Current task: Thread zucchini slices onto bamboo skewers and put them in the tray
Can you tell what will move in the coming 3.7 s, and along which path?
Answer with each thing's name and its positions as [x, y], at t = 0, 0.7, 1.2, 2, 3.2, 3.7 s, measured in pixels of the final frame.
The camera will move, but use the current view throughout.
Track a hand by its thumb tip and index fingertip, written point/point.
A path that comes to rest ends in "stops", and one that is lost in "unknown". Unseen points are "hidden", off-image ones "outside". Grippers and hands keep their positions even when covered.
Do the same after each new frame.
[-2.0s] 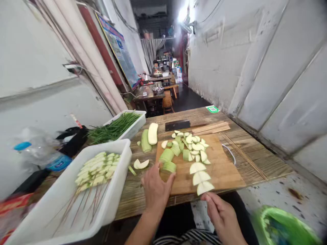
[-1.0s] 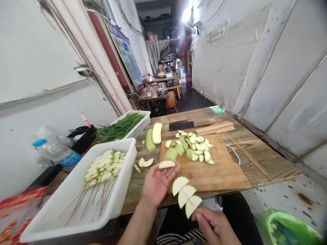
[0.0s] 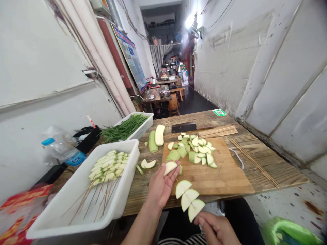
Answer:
half-moon zucchini slice: [171, 167] [172, 166] [174, 166] [179, 168] [183, 170] [183, 171]
left hand: [167, 164]/[172, 162] [168, 162]/[172, 160] [171, 162]/[174, 161] [177, 165]/[180, 162] [182, 164]/[184, 164] [182, 165]/[184, 166]

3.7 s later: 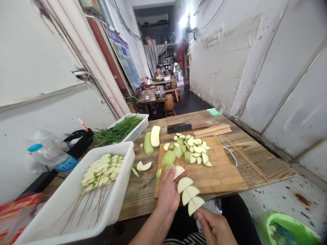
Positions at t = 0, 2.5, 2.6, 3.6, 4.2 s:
bamboo skewer with zucchini slices: [190, 195] hidden hidden [115, 169] [115, 169]
half-moon zucchini slice: [179, 171] hidden hidden [119, 157] [119, 157]
bamboo skewer: hidden [235, 146] [233, 144] [237, 146] [182, 192]
half-moon zucchini slice: hidden hidden hidden [170, 172] [164, 165]
right hand: [198, 212]/[197, 227] [244, 154]/[246, 151] [243, 154]/[245, 152] [244, 149]/[243, 150] [191, 208]/[186, 211]

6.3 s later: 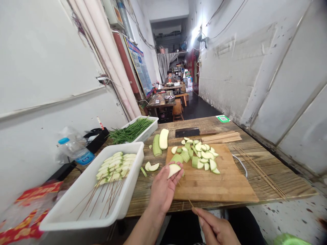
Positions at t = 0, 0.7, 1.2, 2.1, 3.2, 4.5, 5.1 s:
bamboo skewer: [190, 201] [191, 192] [194, 190] [195, 191] [199, 184] [200, 191] [198, 189]
half-moon zucchini slice: [174, 170] [184, 167] [188, 168] [191, 171] [195, 170] [196, 177] [194, 176]
left hand: [171, 166]/[174, 164] [182, 162]/[186, 161] [186, 163]/[189, 162] [189, 164]/[193, 164] [193, 164]/[196, 163] [195, 170]/[198, 170] [190, 169]/[195, 169]
right hand: [198, 217]/[188, 210] [198, 206]/[189, 203] [199, 202]/[190, 197] [200, 201]/[190, 200] [202, 196]/[194, 184] [202, 195]/[193, 198] [200, 194]/[195, 197]

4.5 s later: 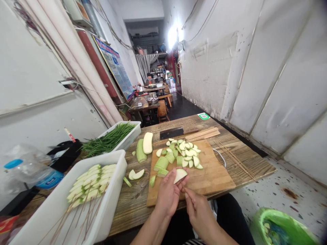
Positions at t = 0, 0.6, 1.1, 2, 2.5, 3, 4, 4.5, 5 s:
bamboo skewer: [184, 189] [182, 188] [183, 197] [190, 191] [188, 192] [186, 192] [172, 194] stops
half-moon zucchini slice: [180, 176] [178, 175] [178, 179] [190, 187] [188, 190] [186, 191] [180, 206] stops
left hand: [178, 170]/[181, 169] [174, 169]/[179, 168] [176, 173]/[180, 173] [166, 177]/[158, 173] [165, 179]/[157, 173] [159, 183]/[157, 174] [156, 168]/[162, 164] stops
right hand: [186, 193]/[179, 198] [184, 192]/[181, 195] [188, 202]/[184, 211] [193, 195]/[188, 200] [191, 197]/[186, 203] [190, 199]/[185, 206] [186, 215]/[183, 226] [186, 213]/[183, 222] [185, 212]/[182, 221]

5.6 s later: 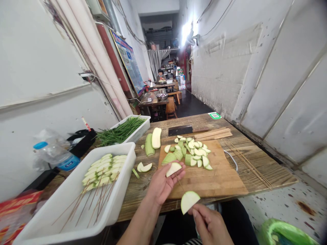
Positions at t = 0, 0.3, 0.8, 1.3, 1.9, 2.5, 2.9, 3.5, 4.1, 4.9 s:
bamboo skewer: [183, 190] [184, 189] [185, 189] [185, 189] [186, 189] [189, 186] [191, 183] [192, 183] [187, 194] [196, 194]
half-moon zucchini slice: [190, 201] [190, 198] [189, 199] [190, 200] [190, 200] [193, 195] [194, 193] [198, 191] [193, 203] [197, 196]
half-moon zucchini slice: [173, 169] [176, 168] [177, 168] [178, 169] [179, 169] [186, 175] [186, 173] [186, 171] [179, 183] [145, 161]
left hand: [173, 164]/[178, 162] [174, 163]/[178, 161] [176, 162]/[180, 162] [177, 163]/[181, 163] [178, 162]/[182, 162] [185, 165]/[190, 167] [178, 163]/[189, 164] [184, 172]/[183, 171] [178, 184]/[177, 185] [171, 177]/[165, 165]
right hand: [193, 209]/[187, 215] [193, 208]/[187, 212] [193, 210]/[186, 214] [194, 211]/[186, 212] [194, 212]/[187, 212] [196, 209]/[188, 204] [197, 204]/[192, 207] [207, 199]/[204, 204] [206, 209]/[209, 218] [204, 204]/[208, 212]

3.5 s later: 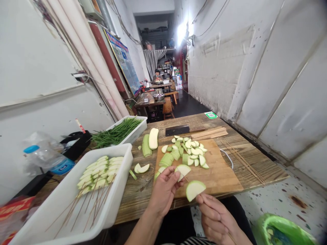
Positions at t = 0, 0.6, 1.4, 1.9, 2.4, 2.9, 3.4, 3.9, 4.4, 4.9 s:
bamboo skewer: [189, 182] [184, 193] [193, 193] [195, 191] [198, 190] [190, 196] [183, 195] [182, 193] stops
half-moon zucchini slice: [195, 189] [190, 202] [194, 195] [197, 192] [199, 192] [193, 202] [190, 205] [190, 204] stops
half-moon zucchini slice: [183, 171] [176, 183] [142, 162] stops
half-moon zucchini slice: hidden hidden [166, 170] [168, 168] [174, 167] [167, 162] [170, 163] stops
left hand: [181, 172]/[180, 170] [175, 184]/[174, 185] [169, 177]/[162, 165] [169, 175]/[168, 161] [177, 176]/[177, 165] [165, 160]/[166, 153] [166, 161]/[170, 155] [165, 162]/[168, 158] [167, 164]/[170, 158] [168, 164]/[170, 159]
right hand: [203, 197]/[201, 202] [202, 207]/[205, 216] [200, 202]/[204, 209] [201, 199]/[199, 205] [204, 198]/[202, 205] [198, 208]/[194, 219] [195, 213]/[192, 223] [194, 212]/[191, 223] stops

